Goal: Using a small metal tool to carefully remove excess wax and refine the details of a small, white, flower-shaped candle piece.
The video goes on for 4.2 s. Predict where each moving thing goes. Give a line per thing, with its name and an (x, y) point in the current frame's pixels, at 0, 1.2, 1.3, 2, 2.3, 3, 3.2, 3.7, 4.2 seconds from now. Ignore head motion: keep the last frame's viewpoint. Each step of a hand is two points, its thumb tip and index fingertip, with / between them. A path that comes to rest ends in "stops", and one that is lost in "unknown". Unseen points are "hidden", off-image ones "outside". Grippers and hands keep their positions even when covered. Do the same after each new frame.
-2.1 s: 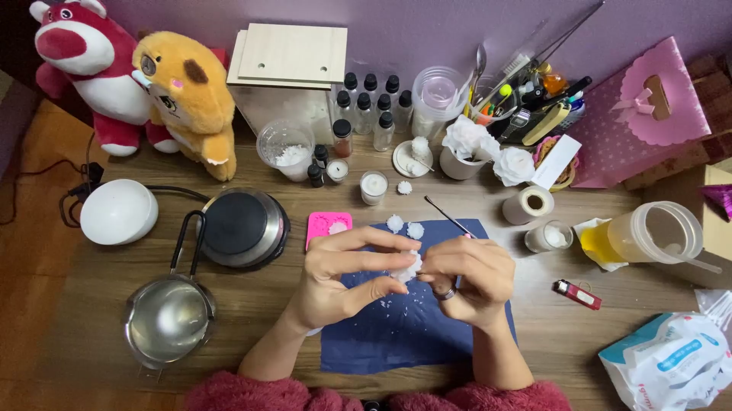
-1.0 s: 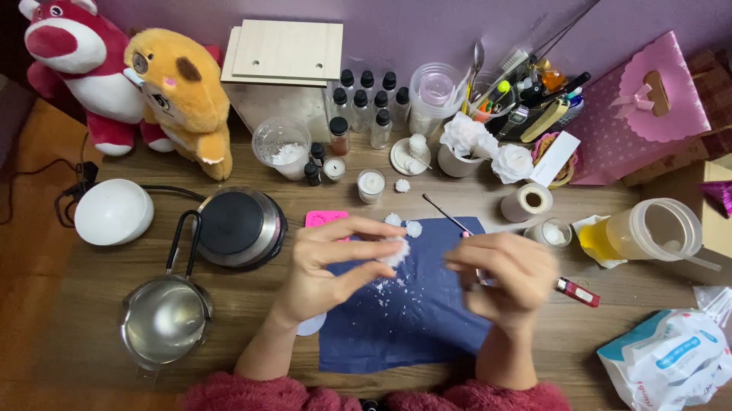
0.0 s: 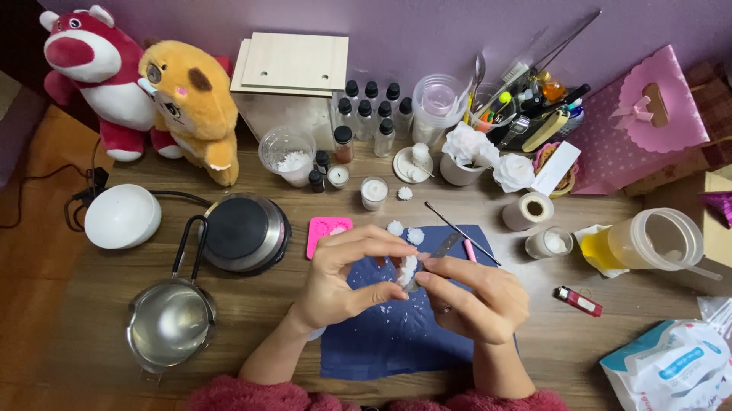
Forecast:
white wax flower: (407, 271) (407, 276) (405, 271) (396, 265) (390, 266) (388, 248) (393, 256) (390, 247) (387, 249)
left hand: (409, 294)/(413, 254) (410, 301)/(409, 263) (408, 294)/(406, 257) (405, 282)/(399, 252) (399, 287)/(391, 252) (406, 263)/(393, 231) (411, 272)/(404, 232) (407, 260)/(408, 227) (402, 261)/(402, 228)
right hand: (436, 283)/(419, 277) (446, 264)/(433, 267) (448, 269)/(431, 268) (438, 269)/(424, 270) (436, 270)/(421, 267) (444, 255)/(444, 261) (428, 221)/(427, 224) (419, 251)/(419, 250) (442, 237)/(425, 250)

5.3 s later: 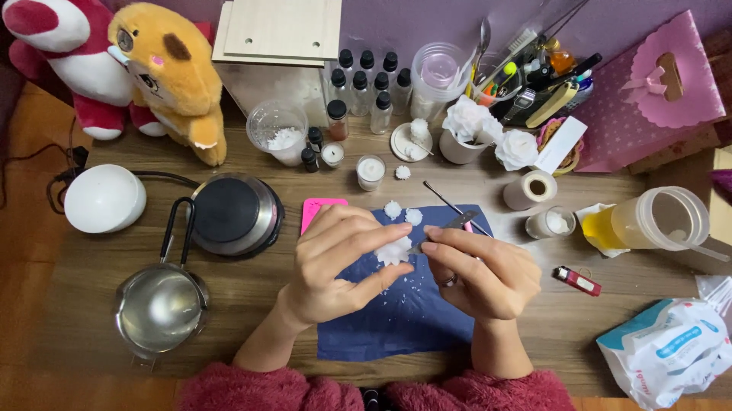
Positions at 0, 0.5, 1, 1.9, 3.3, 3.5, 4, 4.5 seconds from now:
white wax flower: (393, 250) (393, 254) (398, 257) (400, 264) (404, 274) (408, 274) (401, 269) (383, 241)
small flat metal blade: (457, 221) (455, 223) (448, 225) (441, 229) (440, 235) (449, 239) (441, 251) (432, 264)
left hand: (405, 259)/(408, 229) (403, 266)/(394, 237) (407, 271)/(401, 242) (409, 276)/(403, 250) (410, 296)/(396, 266) (412, 298)/(399, 265) (409, 293)/(392, 255) (395, 261)/(377, 227)
right hand: (445, 233)/(421, 254) (444, 240)/(423, 258) (441, 237)/(432, 254) (435, 246)/(428, 261) (441, 262)/(435, 264) (442, 272)/(440, 267) (460, 230)/(462, 232) (432, 248)/(426, 237)

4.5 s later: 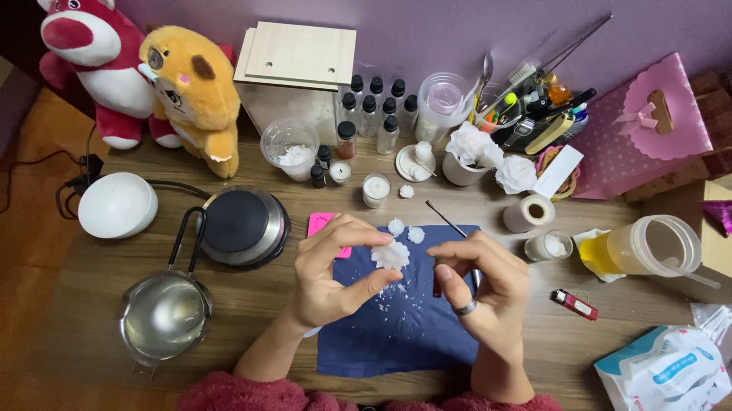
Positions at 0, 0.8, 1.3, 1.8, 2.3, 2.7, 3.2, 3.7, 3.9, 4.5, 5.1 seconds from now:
white wax flower: (391, 256) (402, 256) (393, 267) (404, 265) (411, 277) (412, 279) (412, 291) (397, 266) (390, 257) (407, 272) (406, 265)
small flat metal blade: (437, 280) (427, 282) (436, 287) (433, 276) (431, 265) hidden hidden hidden hidden (426, 282) (444, 271)
left hand: (402, 275)/(387, 242) (405, 273)/(397, 238) (397, 280)/(388, 252) (396, 270)/(395, 242) (411, 294)/(411, 258) (418, 305)/(415, 259) (419, 314)/(421, 273) (409, 291)/(391, 249) (405, 281)/(383, 243) (416, 295)/(407, 255) (417, 288)/(400, 252)
right hand: (437, 264)/(432, 254) (435, 272)/(427, 267) (443, 269)/(432, 251) (458, 263)/(443, 264) (434, 266)/(431, 270) (435, 268)/(433, 276) (431, 293)/(428, 298) (427, 294)/(430, 295) (435, 278)/(430, 267) (425, 276)/(426, 277) (442, 286)/(433, 285)

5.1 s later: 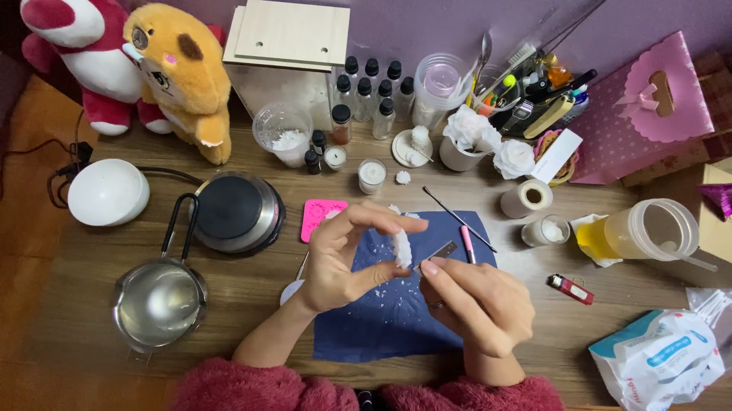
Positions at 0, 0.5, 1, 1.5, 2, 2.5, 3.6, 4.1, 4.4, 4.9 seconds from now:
small flat metal blade: (440, 253) (438, 255) (442, 257) (441, 248) (444, 242) (440, 233) (438, 214) (420, 227) hidden hidden
left hand: (412, 271)/(395, 235) (406, 271)/(390, 241) (407, 269)/(389, 246) (404, 264)/(397, 242) (403, 269)/(393, 238) (398, 258)/(391, 233) (410, 246)/(396, 219) (417, 259)/(406, 231) (410, 257)/(399, 229) (410, 269)/(411, 230)
right hand: (438, 269)/(429, 267) (426, 275)/(427, 269) (425, 278)/(429, 272) (424, 273)/(425, 261) (426, 269)/(422, 256) (425, 255)/(417, 245) (438, 240)/(437, 240) (425, 240)/(417, 244) (427, 248)/(418, 247) (432, 251)/(427, 250)

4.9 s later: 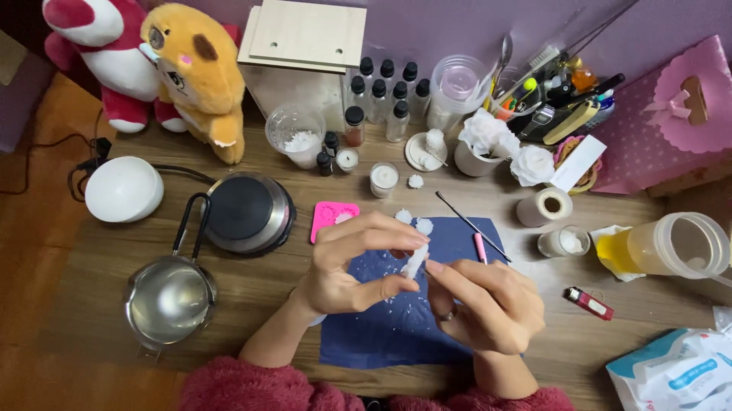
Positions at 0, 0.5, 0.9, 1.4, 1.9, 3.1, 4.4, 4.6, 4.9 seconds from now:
white wax flower: (415, 261) (415, 263) (413, 261) (398, 252) (409, 219) (410, 190) hidden hidden hidden
left hand: (417, 288)/(419, 246) (417, 292)/(417, 251) (415, 290)/(416, 251) (395, 279)/(400, 239) (420, 239)/(422, 209) (407, 200)/(391, 167) (431, 141)/(435, 132) (433, 146)/(436, 123) (439, 161)/(438, 136)
right hand: (441, 268)/(435, 266) (442, 277)/(427, 272) (450, 267)/(427, 270) (445, 272)/(435, 275) (589, 266)/(584, 266) (614, 231)/(620, 236) (637, 260)/(643, 267) (631, 261)/(636, 264) (623, 239)/(628, 241)

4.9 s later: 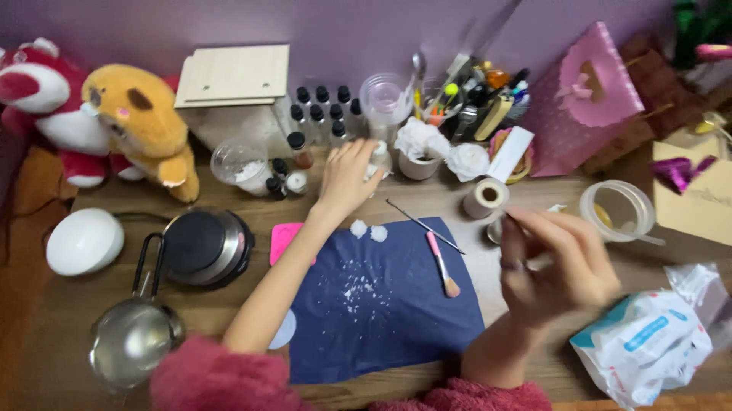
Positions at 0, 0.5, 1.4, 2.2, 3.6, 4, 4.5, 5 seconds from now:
white wax flower: (358, 228) (358, 228) (348, 247) (323, 252) (318, 271) (314, 274) (312, 279) (311, 282)
small flat metal blade: hidden hidden hidden (351, 260) (353, 285) (368, 266) (367, 274) (370, 277)
left hand: (383, 169)/(378, 147) (368, 203)/(372, 189) (351, 263)/(351, 223) (327, 268)/(327, 235) (329, 291)/(322, 254) (329, 292)/(314, 257) (326, 295)/(309, 261) (325, 298)/(308, 265)
right hand: (512, 210)/(515, 210) (489, 195)/(485, 197) (388, 234)/(377, 239) (366, 251)/(362, 254) (360, 282)/(360, 278) (360, 286)/(356, 275) (358, 294)/(356, 282) (360, 291)/(358, 288)

